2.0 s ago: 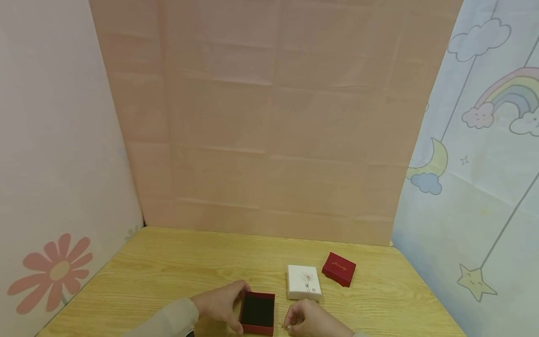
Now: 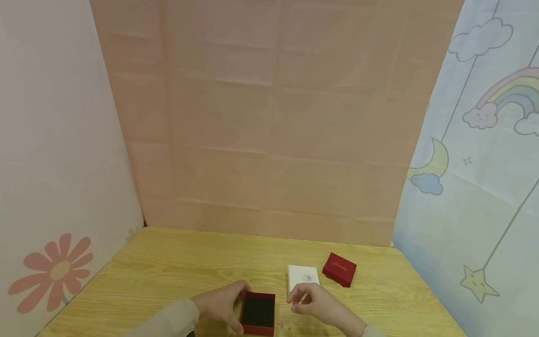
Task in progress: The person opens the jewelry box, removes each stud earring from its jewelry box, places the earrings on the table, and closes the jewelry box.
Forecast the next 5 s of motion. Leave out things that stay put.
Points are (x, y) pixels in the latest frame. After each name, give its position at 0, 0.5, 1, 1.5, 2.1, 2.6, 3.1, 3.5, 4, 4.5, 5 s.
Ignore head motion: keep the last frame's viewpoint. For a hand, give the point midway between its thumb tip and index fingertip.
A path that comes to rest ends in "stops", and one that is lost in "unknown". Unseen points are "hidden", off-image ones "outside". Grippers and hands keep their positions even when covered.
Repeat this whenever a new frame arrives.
red jewelry box base: (258, 314) (259, 314) (258, 313) (261, 287) (268, 249) (271, 262) (269, 262) (270, 262) (270, 263) (274, 264) (273, 271)
red jewelry box lid: (339, 269) (339, 269) (339, 269) (339, 269) (339, 269) (339, 269) (339, 269) (339, 269) (338, 269) (317, 234) (279, 250)
left hand: (252, 317) (252, 316) (251, 320) (254, 290) (261, 253) (262, 265) (261, 265) (263, 264) (262, 264) (267, 265) (267, 265)
right hand: (294, 310) (295, 310) (295, 311) (296, 310) (295, 311) (294, 310) (323, 267) (337, 255) (340, 270) (315, 236) (273, 260)

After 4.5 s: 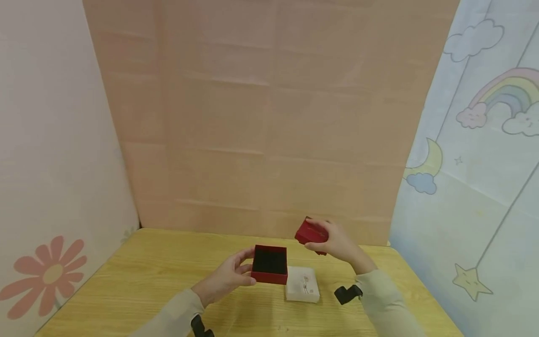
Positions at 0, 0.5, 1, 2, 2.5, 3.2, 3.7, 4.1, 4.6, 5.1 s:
red jewelry box base: (269, 265) (269, 272) (266, 275) (265, 272) (257, 250) (246, 278) (246, 281) stops
red jewelry box lid: (312, 235) (272, 251) (261, 263) (259, 261) (249, 241) (241, 271) (238, 275) (237, 274) (243, 271) (243, 271)
left hand: (262, 266) (262, 266) (261, 267) (259, 265) (252, 244) (242, 275) (240, 279) (240, 280) (241, 275) (253, 269)
right hand: (311, 236) (269, 261) (262, 273) (262, 271) (253, 250) (244, 279) (243, 281) (243, 281) (243, 277) (268, 260)

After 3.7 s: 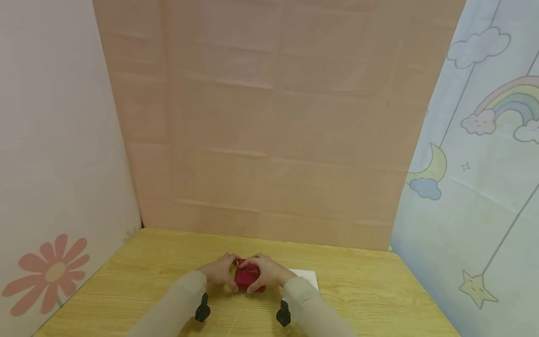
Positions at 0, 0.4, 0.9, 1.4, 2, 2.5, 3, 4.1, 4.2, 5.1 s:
white jewelry box lid with floral print: (307, 279) (307, 279) (307, 279) (307, 279) (307, 279) (310, 283) (308, 282) (295, 257) (292, 259) (307, 261)
left hand: (242, 281) (242, 282) (243, 277) (256, 271) (296, 279) (302, 290) (299, 287) (275, 260) (275, 265) (279, 269)
right hand: (246, 283) (245, 283) (245, 279) (271, 262) (306, 270) (310, 287) (307, 285) (290, 263) (290, 267) (289, 270)

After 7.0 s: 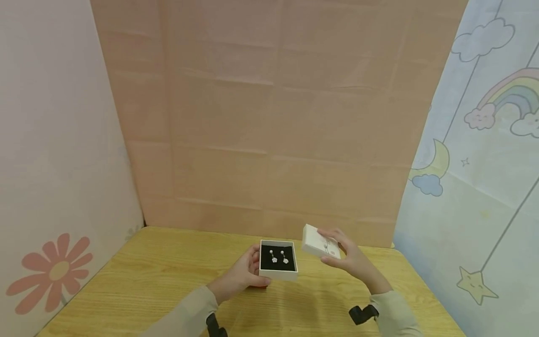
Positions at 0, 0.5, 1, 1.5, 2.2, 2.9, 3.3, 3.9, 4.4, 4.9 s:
white jewelry box base: (278, 259) (278, 260) (277, 260) (278, 261) (276, 260) (274, 263) (263, 295) (260, 313) stops
white jewelry box lid with floral print: (321, 242) (311, 274) (306, 287) stops
pearl and flower stud earring: (285, 257) (284, 258) (284, 258) (284, 259) (283, 259) (280, 261) (270, 295) (268, 313) stops
left hand: (274, 268) (273, 269) (272, 268) (272, 269) (271, 269) (269, 271) (258, 300) (253, 320) stops
right hand: (326, 247) (314, 278) (309, 292) (308, 297) (307, 297) (309, 274) stops

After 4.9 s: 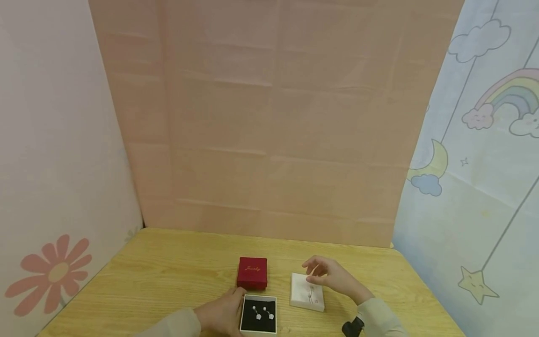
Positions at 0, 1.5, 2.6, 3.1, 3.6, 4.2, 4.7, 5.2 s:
pearl and flower stud earring: (269, 314) (268, 313) (268, 312) (268, 312) (268, 311) (274, 304) (289, 296) (295, 315)
right hand: (310, 278) (272, 296) (267, 316) (268, 319) (268, 317) (273, 306) (291, 303) (298, 322)

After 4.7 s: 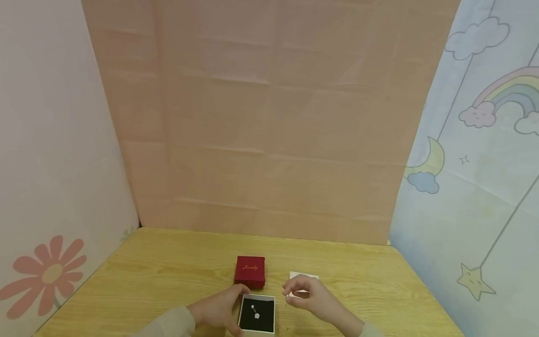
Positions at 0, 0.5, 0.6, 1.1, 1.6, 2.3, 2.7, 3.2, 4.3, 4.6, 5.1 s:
pearl and flower stud earring: (287, 296) (293, 314) (292, 318) (292, 326) stops
right hand: (289, 302) (296, 321) (296, 325) (296, 333) (294, 333) (294, 333) (294, 334) (294, 329) (274, 298) (262, 302) (256, 312)

